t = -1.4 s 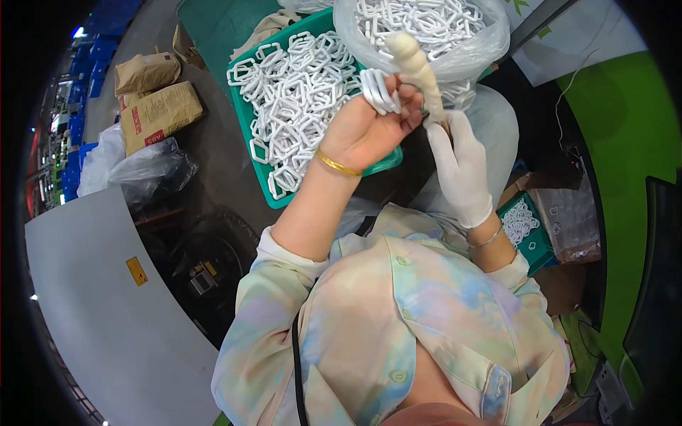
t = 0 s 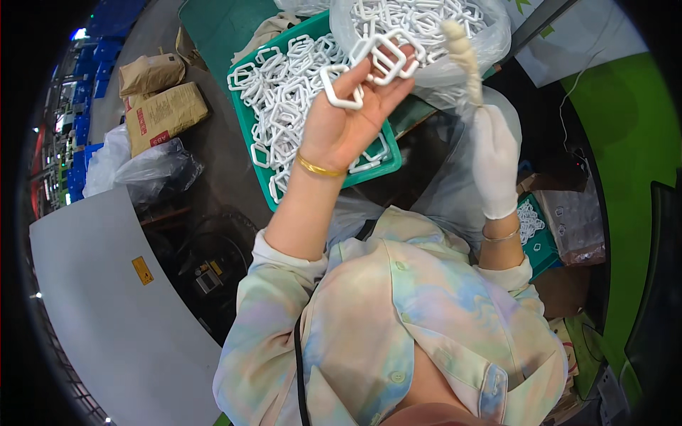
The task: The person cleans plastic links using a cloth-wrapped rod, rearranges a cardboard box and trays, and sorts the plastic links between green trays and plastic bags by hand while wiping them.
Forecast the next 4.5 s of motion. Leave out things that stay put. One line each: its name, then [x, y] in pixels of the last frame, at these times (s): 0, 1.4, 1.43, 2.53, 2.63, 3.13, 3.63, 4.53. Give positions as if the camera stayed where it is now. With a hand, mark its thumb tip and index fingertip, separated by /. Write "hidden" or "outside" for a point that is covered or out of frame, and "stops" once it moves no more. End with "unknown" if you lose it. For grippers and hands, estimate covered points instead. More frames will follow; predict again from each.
cloth-wrapped rod: [469, 66] [491, 68] [491, 67] [470, 68] [470, 72] [394, 84] [408, 67] [412, 72]
bunch of white plastic links: hidden [344, 112] [347, 113] [342, 95] [338, 93] [341, 108] [387, 124] [379, 115]
left hand: [362, 60]/[389, 44] [342, 116]/[349, 108] [344, 115]/[352, 109] [351, 122]/[355, 109] [347, 118]/[352, 106] [342, 113]/[336, 100] [396, 134]/[389, 114] [371, 115]/[367, 101]
right hand: [478, 111]/[467, 117] [497, 114]/[484, 118] [496, 114]/[483, 118] [481, 114]/[468, 122] [481, 118]/[468, 124] [418, 127]/[411, 126] [404, 131]/[397, 113] [409, 127]/[399, 109]

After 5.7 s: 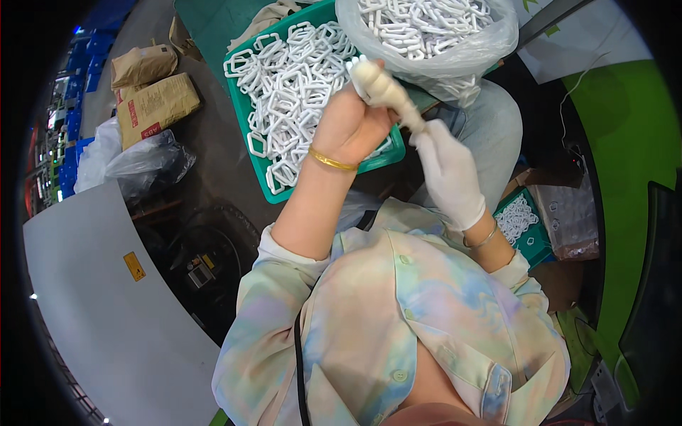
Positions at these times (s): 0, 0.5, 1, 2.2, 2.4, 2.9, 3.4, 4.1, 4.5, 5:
cloth-wrapped rod: [395, 98] [460, 42] [417, 24] [516, 31] [537, 40] [510, 52] [498, 54] [492, 56] [395, 67] [407, 49]
bunch of white plastic links: [359, 77] [391, 84] [403, 58] outside outside hidden hidden hidden hidden hidden
bunch of white plastic links: hidden hidden hidden hidden hidden hidden [330, 81] [304, 54] [355, 59] [407, 94]
left hand: [368, 71]/[382, 67] [403, 69]/[418, 60] [414, 47]/[434, 32] outside outside [353, 100]/[352, 87] [324, 86]/[335, 77] [303, 61]/[302, 53] [345, 64]/[348, 49] [400, 90]/[406, 79]
right hand: [424, 135]/[422, 135] [432, 85]/[440, 79] [426, 82]/[433, 67] [524, 81]/[505, 83] [539, 87]/[519, 89] [519, 97]/[502, 101] [507, 101]/[496, 101] [501, 102]/[489, 103] [429, 110]/[419, 114] [420, 99]/[420, 101]

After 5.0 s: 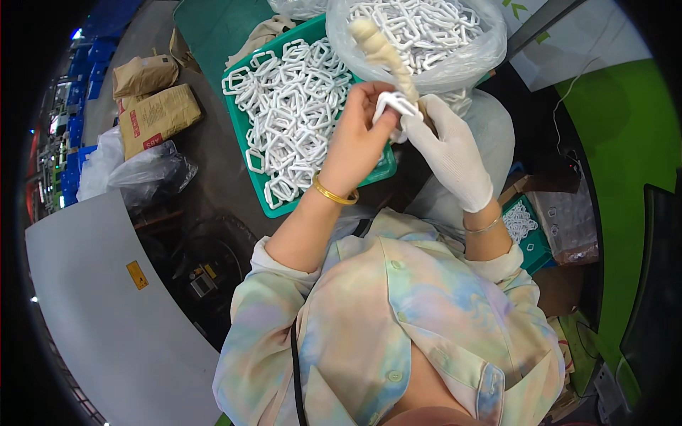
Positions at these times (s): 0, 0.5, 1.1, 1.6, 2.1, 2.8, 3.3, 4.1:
cloth-wrapped rod: [393, 66] [401, 79] [371, 92] [484, 50] [501, 60] [458, 36] [485, 40] [478, 53]
bunch of white plastic links: [395, 111] [367, 99] [377, 80] [375, 25] hidden hidden hidden hidden
left hand: [389, 107]/[394, 96] [375, 80]/[390, 79] [368, 80]/[391, 62] [370, 24]/[388, 7] [306, 40]/[310, 30] [391, 22]/[381, 19] [317, 17]/[312, 4] [295, 69]/[288, 49]
right hand: [407, 116]/[408, 118] [413, 131]/[411, 123] [416, 126]/[410, 127] [493, 99]/[475, 103] [506, 104]/[488, 110] [482, 81]/[476, 79] [498, 86]/[487, 86] [493, 99]/[482, 100]

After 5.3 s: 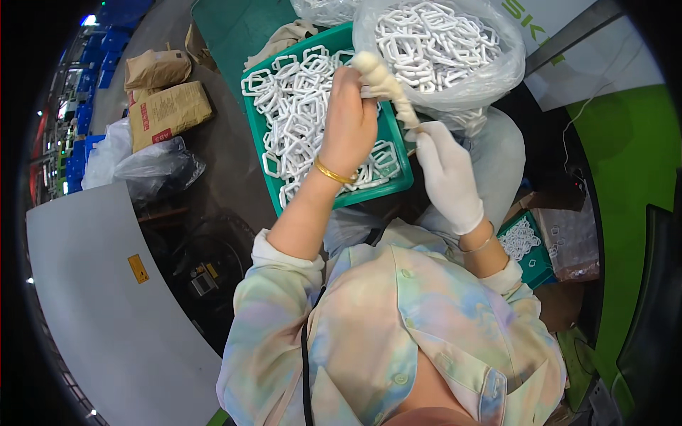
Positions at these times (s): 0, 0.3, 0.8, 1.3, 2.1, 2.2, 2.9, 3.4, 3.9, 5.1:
cloth-wrapped rod: [391, 91] [442, 81] [410, 96] [414, 71] [452, 76] [415, 91] [546, 88] [539, 87] [534, 89] [508, 84]
bunch of white plastic links: [373, 93] [396, 104] [400, 114] [407, 116] [398, 92] [394, 91] hidden hidden hidden hidden
left hand: [366, 91]/[368, 75] [389, 102]/[397, 85] [393, 96]/[402, 89] [413, 100]/[437, 89] [381, 87]/[401, 72] [378, 85]/[397, 71] [428, 28]/outside [465, 43]/[459, 16] [463, 66]/[466, 36] [351, 71]/[339, 54]
right hand: [426, 136]/[417, 134] [435, 132]/[434, 123] [434, 142]/[427, 143] [430, 126]/[433, 116] [461, 131]/[451, 134] [446, 142]/[437, 144] [539, 135]/[522, 135] [535, 133]/[516, 134] [532, 133]/[513, 135] [511, 131]/[494, 136]

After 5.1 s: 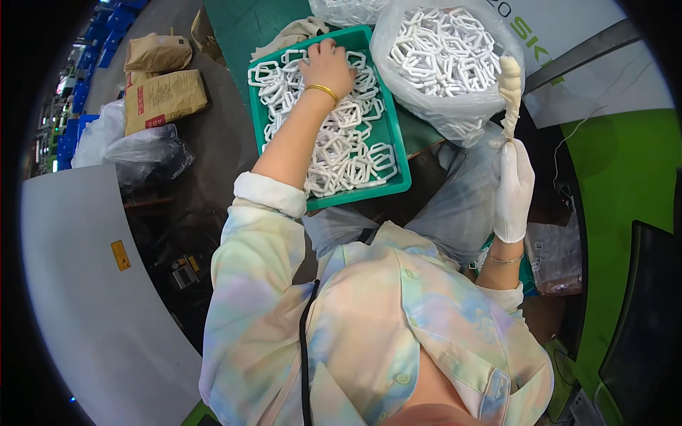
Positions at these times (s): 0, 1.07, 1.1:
left hand: [358, 72]/[348, 54] [343, 72]/[336, 63] [340, 67]/[333, 60]

